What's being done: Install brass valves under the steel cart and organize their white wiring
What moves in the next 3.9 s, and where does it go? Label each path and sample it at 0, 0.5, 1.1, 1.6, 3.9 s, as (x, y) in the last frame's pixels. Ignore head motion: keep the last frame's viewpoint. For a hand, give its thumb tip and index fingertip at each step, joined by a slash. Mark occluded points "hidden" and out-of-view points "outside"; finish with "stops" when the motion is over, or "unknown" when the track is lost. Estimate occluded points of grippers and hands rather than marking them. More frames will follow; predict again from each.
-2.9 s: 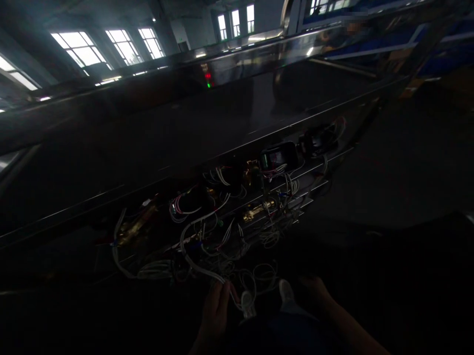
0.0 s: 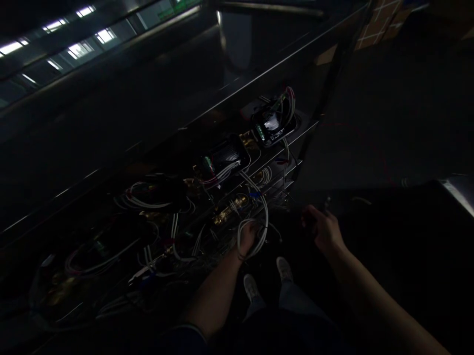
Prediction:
dark-handled cutting pliers: (317, 217) (320, 262) (285, 274) (280, 290) (287, 196)
white wire bundle with blue tag: (253, 225) (221, 231) (215, 245) (211, 257) (247, 197)
long white wire bundle: (287, 158) (287, 158) (287, 158) (287, 158) (289, 169)
left hand: (260, 222)/(258, 229) (266, 244)/(266, 259) (257, 268)/(267, 266) (256, 289)/(264, 287) unknown
right hand: (306, 203)/(307, 207) (312, 272)/(307, 252) (301, 298)/(277, 270) (291, 321)/(270, 299) (282, 194)/(283, 190)

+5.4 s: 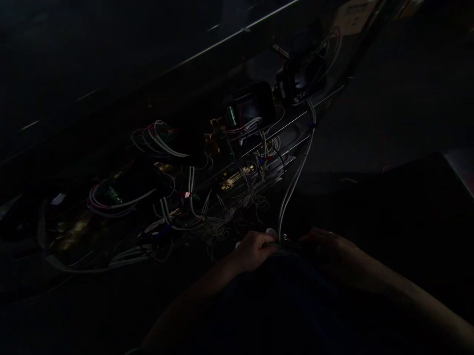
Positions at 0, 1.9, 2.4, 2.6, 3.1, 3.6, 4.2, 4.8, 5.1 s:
dark-handled cutting pliers: (301, 243) hidden hidden (200, 238) (192, 234) (187, 232) (184, 235) (163, 247) (146, 257)
coiled white wire bundle: (81, 268) (81, 268) (72, 290) (72, 295) (93, 306) (126, 266) (106, 291) outside (11, 321)
left hand: (279, 247)/(282, 250) (239, 257)/(241, 260) (143, 256)/(131, 243) (134, 257)/(141, 248) (166, 294)/(167, 283) (156, 249)/(160, 240) (149, 274)/(151, 268) (109, 292)/(109, 280) (127, 269)/(130, 256)

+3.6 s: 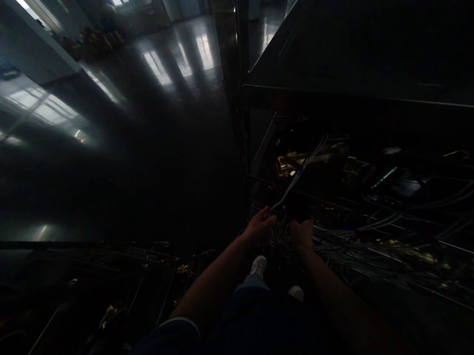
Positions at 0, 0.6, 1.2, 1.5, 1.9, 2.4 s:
dark-handled cutting pliers: (295, 227) (301, 230) (308, 231) (313, 232) (311, 225) (313, 222)
coiled white wire bundle: (278, 212) (277, 221) (295, 209) (310, 207) (309, 209) (313, 212)
left hand: (273, 213)/(272, 207) (261, 225)/(261, 220) (275, 223)/(274, 212) (281, 217)/(287, 210) (284, 218)/(293, 206) (290, 225)/(298, 205)
right hand: (292, 217)/(298, 208) (290, 218)/(293, 212) (319, 261)/(320, 248) (319, 237)/(308, 216) (322, 231)/(305, 211) (321, 232)/(303, 211)

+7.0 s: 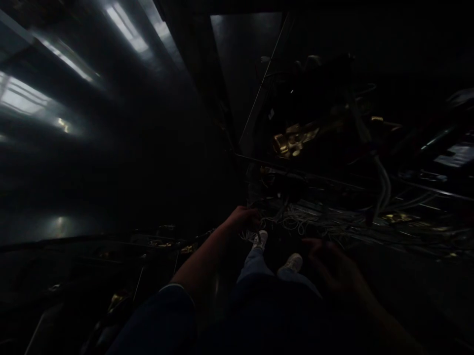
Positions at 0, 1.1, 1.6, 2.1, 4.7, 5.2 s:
dark-handled cutting pliers: (315, 256) (293, 258) (312, 297) (300, 287) (319, 232) (338, 264)
coiled white wire bundle: (256, 219) (267, 251) (269, 247) (271, 250) hidden hidden
small white wire coil: hidden hidden hidden hidden (317, 216) (333, 242)
left hand: (256, 208)/(257, 217) (266, 269)/(267, 260) (262, 253)/(271, 260) (271, 259)/(280, 259) (277, 218)/(272, 221) unknown
right hand: (293, 254)/(293, 244) (278, 241)/(277, 242) (305, 307)/(294, 281) (298, 302)/(285, 276) (315, 232)/(316, 223) (334, 250)/(331, 250)

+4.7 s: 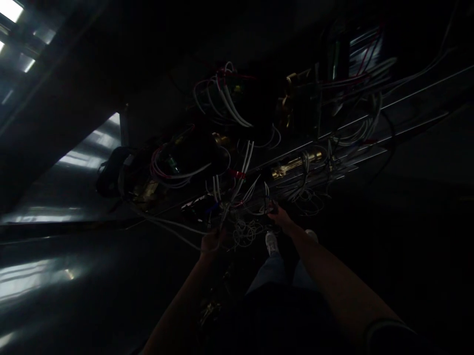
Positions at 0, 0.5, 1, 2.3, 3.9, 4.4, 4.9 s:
dark-handled cutting pliers: (273, 211) (283, 229) (291, 218) (320, 272) (332, 252) (380, 297) (318, 245)
small white wire coil: (263, 200) (270, 216) (286, 246) (292, 245) hidden hidden hidden
small white wire coil: hidden hidden hidden hidden hidden (291, 192) (302, 237)
right hand: (268, 214)/(267, 205) (273, 223)/(275, 222) (288, 210)/(283, 213) (323, 313)/(304, 278) (329, 256)/(328, 255) (359, 285)/(353, 285) (330, 245)/(325, 237)

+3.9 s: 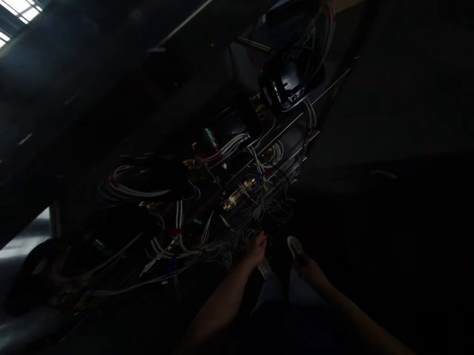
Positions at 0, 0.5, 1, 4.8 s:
dark-handled cutting pliers: (296, 257) (335, 287) (284, 256) (231, 5)
small white wire coil: hidden (251, 212) (261, 257) (264, 207)
left hand: (269, 240)/(267, 234) (259, 212)/(261, 219) (254, 237)/(255, 251) (274, 208)/(262, 195)
right hand: (295, 263)/(294, 261) (324, 281)/(321, 283) (281, 257)/(279, 249) unknown

